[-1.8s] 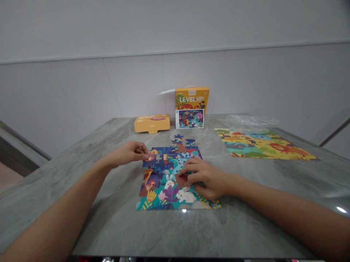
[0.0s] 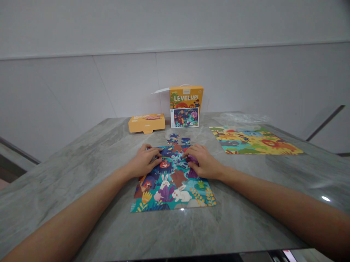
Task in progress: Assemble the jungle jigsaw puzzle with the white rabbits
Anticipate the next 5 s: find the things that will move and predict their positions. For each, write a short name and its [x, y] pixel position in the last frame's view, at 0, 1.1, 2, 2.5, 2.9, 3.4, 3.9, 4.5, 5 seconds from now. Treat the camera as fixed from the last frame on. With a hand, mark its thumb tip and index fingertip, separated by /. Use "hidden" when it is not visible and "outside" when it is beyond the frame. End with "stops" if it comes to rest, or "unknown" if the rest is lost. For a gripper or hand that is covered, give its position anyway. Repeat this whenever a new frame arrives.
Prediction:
turquoise leaf puzzle piece: [177, 159] [157, 146] [152, 156] [155, 154] [175, 160] [150, 148] [153, 150] [150, 150] hidden
dark blue patterned puzzle piece: [172, 140] [172, 140] [172, 140] [172, 140] [172, 140] [172, 140] [172, 140] [171, 140] [151, 156]
left hand: [162, 160]/[161, 160] [153, 147]/[155, 144] [149, 153]/[151, 152] [152, 151]/[152, 152] [167, 162]/[171, 161] [147, 147]/[149, 143] [151, 149]/[151, 145] [155, 152]/[156, 148] [151, 150]/[150, 151]
right hand: [190, 164]/[184, 159] [184, 160]/[183, 167] [185, 161]/[189, 168] [186, 162]/[187, 167] [191, 155]/[188, 146] [192, 156]/[187, 154] [188, 153]/[186, 152] [170, 145]/[174, 139] [151, 150]/[150, 152]

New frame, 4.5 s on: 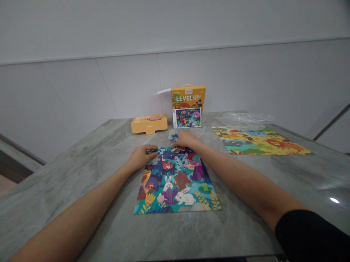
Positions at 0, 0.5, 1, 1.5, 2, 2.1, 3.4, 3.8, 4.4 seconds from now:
dark blue patterned puzzle piece: [174, 140] [155, 157] [153, 154] [154, 158] [155, 158] [155, 158] [152, 159] [140, 166] [138, 171]
left hand: [158, 153]/[159, 149] [155, 151]/[154, 152] [153, 156]/[148, 159] [152, 163]/[154, 158] [153, 162]/[154, 158] [153, 161]/[154, 158] [155, 159]/[148, 157] [146, 162]/[140, 162] [143, 167]/[135, 167]
right hand: [173, 146]/[177, 140] [154, 151]/[154, 152] [155, 156]/[152, 155] [162, 150]/[159, 149] [163, 149]/[159, 150] [163, 149]/[159, 150] [154, 168]/[153, 145] stops

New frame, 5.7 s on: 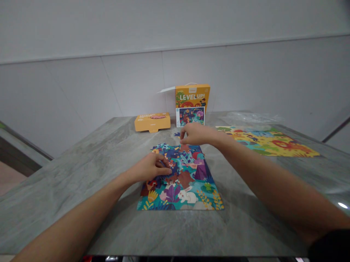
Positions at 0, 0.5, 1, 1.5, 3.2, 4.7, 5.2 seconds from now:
blue and orange puzzle piece: [178, 135] [178, 135] [178, 135] [178, 135] [176, 135] [160, 148] [157, 152]
left hand: [172, 169]/[168, 169] [155, 148]/[159, 142] [161, 152]/[160, 148] [159, 151]/[159, 143] [150, 144]/[152, 143] [154, 145]/[156, 149] [156, 148]/[160, 146]
right hand: [183, 143]/[182, 142] [181, 185]/[172, 173] [180, 190]/[173, 183] [181, 189]/[173, 183] [176, 140]/[178, 134] [166, 150]/[165, 143] [166, 148]/[163, 144]

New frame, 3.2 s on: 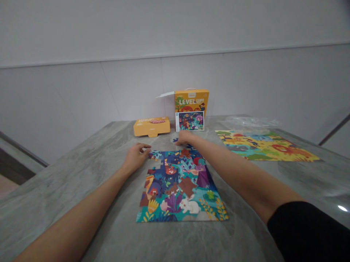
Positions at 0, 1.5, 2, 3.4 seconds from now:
blue and orange puzzle piece: [176, 140] [159, 154] [157, 158] [156, 161]
left hand: [150, 150]/[151, 148] [153, 151]/[155, 155] [156, 154]/[160, 151] [153, 166]/[155, 160]
right hand: [176, 145]/[178, 139] [166, 155]/[165, 149] [166, 154]/[163, 149] [166, 162]/[160, 162]

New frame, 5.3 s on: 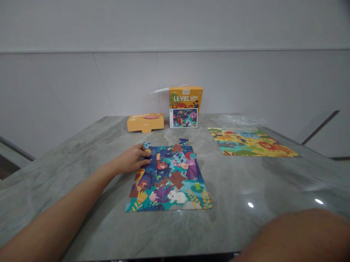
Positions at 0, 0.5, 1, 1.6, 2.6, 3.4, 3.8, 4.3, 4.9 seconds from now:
turquoise leaf puzzle piece: [147, 146] [147, 146] [147, 146] [147, 146] [136, 150] [123, 191] [118, 204] [121, 186] [121, 195]
left hand: [150, 162]/[152, 160] [152, 161]/[152, 157] [154, 158]/[151, 157] [147, 148]/[145, 146] [134, 155]/[135, 148] [121, 193]/[120, 187] [118, 204]/[114, 197] [124, 187]/[124, 179] [120, 197]/[128, 183]

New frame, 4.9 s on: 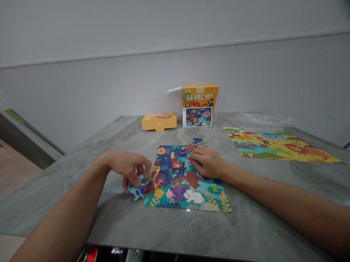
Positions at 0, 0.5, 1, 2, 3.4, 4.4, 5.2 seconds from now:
turquoise leaf puzzle piece: [139, 189] [136, 190] [137, 191] [138, 194] [181, 160] [182, 165] [191, 165]
dark blue patterned puzzle piece: [177, 175] [177, 175] [177, 175] [177, 175] [177, 175] [175, 164] [154, 143]
left hand: [138, 190]/[145, 179] [141, 188]/[137, 181] [142, 188]/[137, 182] [142, 188]/[140, 184] [174, 168]/[179, 164] [173, 172]/[176, 160] [157, 147]/[157, 141]
right hand: [192, 160]/[189, 161] [192, 160]/[189, 161] [192, 160]/[189, 161] [182, 215]/[165, 189] [190, 165]/[184, 164] [181, 177]/[180, 161] [185, 169]/[183, 160]

